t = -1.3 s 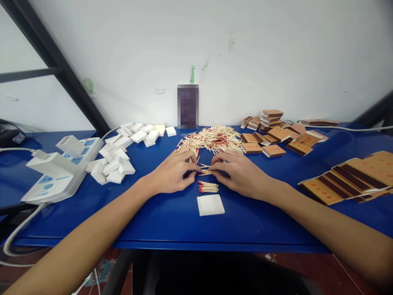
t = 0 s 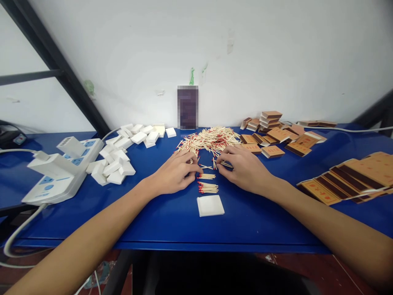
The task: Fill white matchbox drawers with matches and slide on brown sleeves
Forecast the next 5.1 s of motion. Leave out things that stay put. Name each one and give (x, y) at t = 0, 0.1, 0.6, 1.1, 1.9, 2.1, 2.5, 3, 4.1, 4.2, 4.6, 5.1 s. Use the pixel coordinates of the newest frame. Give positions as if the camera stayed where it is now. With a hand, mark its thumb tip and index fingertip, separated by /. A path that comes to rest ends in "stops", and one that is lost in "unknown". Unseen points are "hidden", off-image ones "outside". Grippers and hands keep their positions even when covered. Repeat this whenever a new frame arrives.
left hand: (195, 172)/(202, 175) (195, 170)/(204, 171) (198, 169)/(203, 166) (196, 169)/(202, 168) (197, 169)/(203, 164) (196, 169)/(202, 166) (196, 169)/(203, 168) (194, 168)/(200, 165) (196, 171)/(202, 172) (196, 173)/(202, 175) (191, 164)/(199, 165) (189, 165)/(195, 167)
right hand: (218, 164)/(218, 166) (219, 163)/(216, 164) (216, 164)/(214, 167) (210, 159)/(208, 161) (217, 165)/(213, 170) (216, 166)/(214, 171) (212, 170)/(208, 173) (214, 172)/(206, 173) (213, 165)/(204, 168) (212, 166)/(205, 168) (210, 175)/(204, 180) (218, 166)/(211, 167)

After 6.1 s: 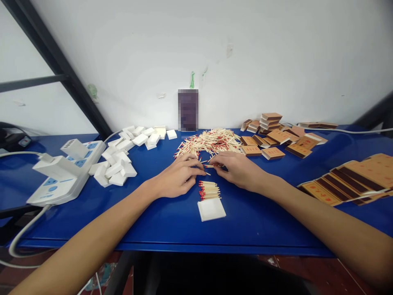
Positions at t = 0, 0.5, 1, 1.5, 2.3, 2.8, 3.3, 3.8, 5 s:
left hand: (194, 175)/(208, 178) (193, 167)/(203, 167) (198, 174)/(208, 173) (201, 182)/(212, 177) (197, 183)/(206, 180) (202, 185)/(210, 178) (203, 182)/(210, 167) (195, 178)/(198, 177) (197, 185)/(202, 186)
right hand: (216, 165)/(209, 167) (216, 168)/(211, 170) (220, 162)/(211, 165) (219, 159)/(217, 161) (222, 168)/(217, 169) (224, 169)/(216, 169) (218, 172)/(212, 173) (219, 171)/(216, 173) (221, 170)/(219, 174)

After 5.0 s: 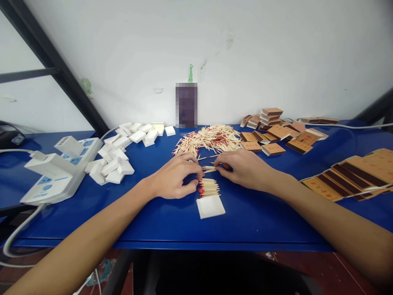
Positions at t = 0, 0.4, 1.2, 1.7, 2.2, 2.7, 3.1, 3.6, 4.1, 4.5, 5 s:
left hand: (196, 182)/(201, 183) (198, 177)/(206, 172) (199, 171)/(203, 171) (201, 172)/(207, 171) (202, 172)/(209, 169) (206, 180)/(215, 170) (202, 181)/(208, 173) (201, 179)/(208, 171) (201, 174)/(206, 170) (201, 174)/(205, 170) (194, 162)/(184, 172)
right hand: (220, 166)/(218, 171) (219, 165)/(216, 167) (226, 158)/(217, 156) (215, 160)/(214, 163) (224, 155)/(221, 155) (220, 159)/(220, 163) (214, 163)/(213, 162) (218, 167)/(215, 168) (214, 170)/(212, 172) (213, 158)/(209, 159) (216, 155)/(214, 157)

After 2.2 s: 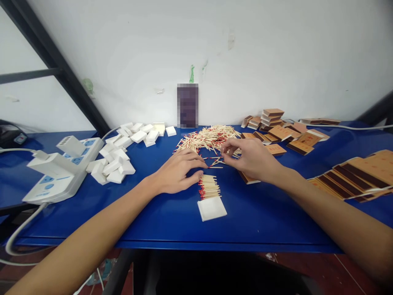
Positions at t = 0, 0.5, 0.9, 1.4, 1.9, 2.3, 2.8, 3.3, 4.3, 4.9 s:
left hand: (203, 173)/(209, 170) (206, 180)/(215, 171) (203, 181)/(209, 174) (202, 179)/(208, 171) (202, 174)/(207, 170) (202, 174)/(206, 170) (195, 162)/(185, 173) (193, 158)/(188, 167) (189, 161)/(194, 160) (195, 167)/(201, 162)
right hand: (225, 155)/(222, 155) (221, 160)/(220, 163) (215, 163)/(214, 162) (219, 168)/(216, 169) (215, 170)/(213, 172) (214, 159)/(210, 160) (217, 156)/(215, 158) (213, 162)/(210, 164) (208, 171)/(204, 173) (214, 157)/(215, 160)

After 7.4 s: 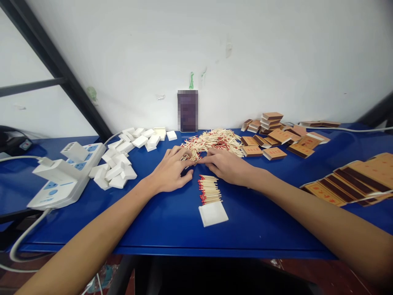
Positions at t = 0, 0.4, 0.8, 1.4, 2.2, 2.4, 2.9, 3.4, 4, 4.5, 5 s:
left hand: (193, 171)/(197, 165) (192, 169)/(197, 165) (192, 169)/(196, 165) (192, 170)/(196, 168) (196, 177)/(203, 171) (196, 177)/(203, 170) (201, 179)/(208, 168) (191, 166)/(197, 164) (194, 170)/(198, 167) (192, 174)/(199, 170) (193, 177)/(206, 168)
right hand: (207, 163)/(195, 164) (210, 164)/(199, 164) (215, 166)/(208, 171) (212, 171)/(206, 171) (220, 169)/(219, 171) (219, 168)/(219, 171) (231, 163)/(229, 163) (221, 153)/(220, 156) (217, 159)/(215, 161) (210, 156)/(211, 158) (211, 162)/(211, 165)

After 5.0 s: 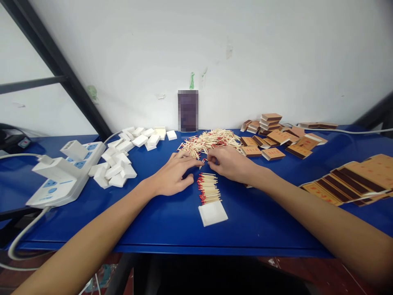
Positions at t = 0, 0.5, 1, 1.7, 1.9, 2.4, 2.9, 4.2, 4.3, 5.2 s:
bunch of aligned red-tipped matches: (209, 188) (209, 188) (209, 188) (209, 188) (209, 188) (209, 188) (209, 188) (208, 186) (208, 185) (204, 177)
white matchbox drawer: (213, 213) (213, 213) (213, 213) (213, 213) (213, 213) (213, 213) (213, 213) (214, 223) (214, 222) (212, 210)
left hand: (192, 176)/(205, 167) (184, 171)/(185, 171) (181, 171)/(184, 172) (192, 178)/(200, 177) (193, 173)/(199, 170) (197, 172)/(202, 159) (196, 171)/(199, 157) (208, 237)/(202, 217) (207, 236)/(197, 216) (203, 181)/(195, 169)
right hand: (211, 161)/(210, 165) (207, 162)/(207, 164) (211, 162)/(208, 165) (205, 162)/(205, 166) (216, 164)/(216, 166) (220, 167)/(222, 171) (203, 164)/(210, 167) (214, 210)/(197, 174) (212, 204)/(197, 178) (203, 183)/(199, 176)

